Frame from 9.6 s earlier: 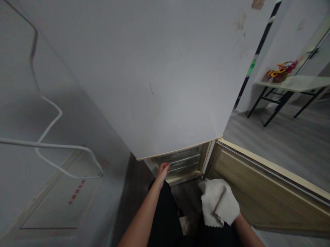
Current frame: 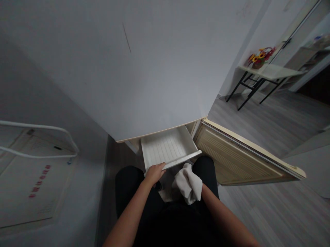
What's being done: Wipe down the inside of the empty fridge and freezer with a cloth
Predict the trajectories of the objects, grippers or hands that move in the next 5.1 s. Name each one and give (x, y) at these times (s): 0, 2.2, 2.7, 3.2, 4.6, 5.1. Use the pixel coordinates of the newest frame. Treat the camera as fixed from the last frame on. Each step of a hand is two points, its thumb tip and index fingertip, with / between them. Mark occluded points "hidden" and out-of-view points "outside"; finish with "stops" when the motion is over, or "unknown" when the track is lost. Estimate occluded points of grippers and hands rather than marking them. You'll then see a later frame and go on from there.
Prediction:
white cleaning cloth: hidden hidden (162, 152) (167, 150) (168, 149) (159, 151)

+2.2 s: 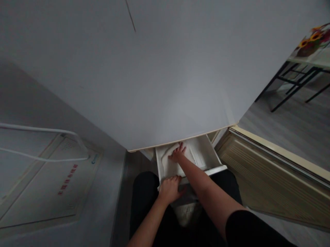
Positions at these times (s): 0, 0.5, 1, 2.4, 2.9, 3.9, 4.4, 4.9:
white cleaning cloth: hidden (177, 160) (184, 159) (184, 158) (175, 160) (189, 156) (177, 159) (193, 156)

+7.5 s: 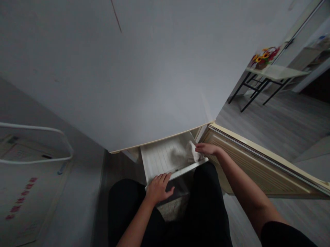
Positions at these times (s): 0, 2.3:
white cleaning cloth: (193, 152) (185, 161)
right hand: (193, 151)/(194, 153) (186, 163)/(188, 164)

